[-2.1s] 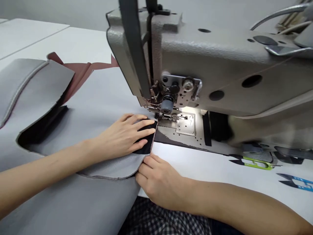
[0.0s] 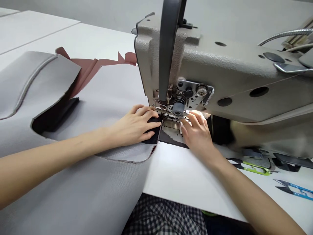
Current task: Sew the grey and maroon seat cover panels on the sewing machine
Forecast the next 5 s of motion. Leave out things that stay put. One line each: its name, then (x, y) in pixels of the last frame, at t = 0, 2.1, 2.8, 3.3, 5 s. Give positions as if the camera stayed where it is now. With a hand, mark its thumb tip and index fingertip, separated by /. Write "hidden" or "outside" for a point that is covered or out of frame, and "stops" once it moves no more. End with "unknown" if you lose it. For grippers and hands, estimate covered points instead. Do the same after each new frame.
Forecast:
grey and maroon seat cover: (88, 124) (41, 157) (79, 125) (85, 125) (48, 139)
left hand: (154, 130)/(161, 125) (81, 87)/(104, 68) (151, 135)/(155, 139) (150, 136)/(153, 137) unknown
right hand: (184, 126)/(177, 120) (145, 198)/(137, 184) (151, 174)/(140, 167) (154, 163)/(142, 157) (159, 172)/(149, 161)

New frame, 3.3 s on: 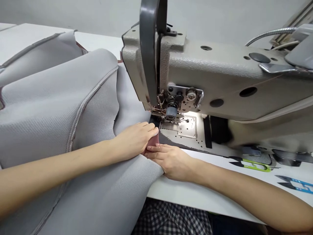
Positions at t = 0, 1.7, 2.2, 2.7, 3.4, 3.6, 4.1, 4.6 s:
grey and maroon seat cover: (83, 134) (47, 151) (80, 118) (60, 102) (76, 115) (77, 112) (81, 113) (82, 115)
right hand: (153, 166)/(142, 161) (159, 176)/(148, 165) (146, 170)/(146, 165) (141, 166)/(136, 157) (149, 153)/(144, 144) (151, 153)/(147, 143) (154, 152)/(150, 143) (155, 155)/(145, 156)

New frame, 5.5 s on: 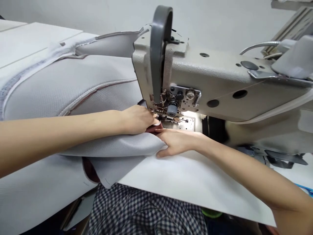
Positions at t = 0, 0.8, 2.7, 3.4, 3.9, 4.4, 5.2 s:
grey and maroon seat cover: (86, 106) (88, 106) hidden (95, 100) (92, 108) (92, 106) (96, 102)
left hand: (154, 128)/(151, 128) (152, 124)/(153, 126) (125, 185)/(127, 189) (115, 115)/(125, 116) (137, 151)/(145, 142) (145, 159)/(132, 148) (151, 142)/(156, 144)
right hand: (157, 155)/(152, 147) (147, 146)/(141, 142) unknown

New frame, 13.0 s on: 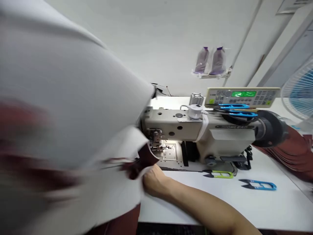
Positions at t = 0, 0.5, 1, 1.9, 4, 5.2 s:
grey and maroon seat cover: (71, 131) (68, 159) (70, 155) (86, 151) (73, 175) (85, 167)
right hand: (138, 179)/(135, 174) (139, 178)/(135, 166) (139, 176)/(134, 165) (144, 171)/(141, 165) (128, 193)/(126, 181) (131, 201)/(129, 192)

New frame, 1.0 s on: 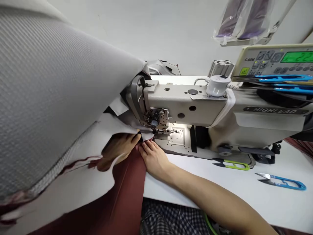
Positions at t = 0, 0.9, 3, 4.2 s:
grey and maroon seat cover: (71, 131) (89, 128) (77, 150) (89, 143)
left hand: (145, 150)/(149, 140) (144, 144)/(150, 143) (115, 180)/(121, 180) (142, 145)/(151, 142)
right hand: (143, 156)/(139, 146) (149, 152)/(146, 146) (133, 171)/(131, 159) (135, 177)/(135, 169)

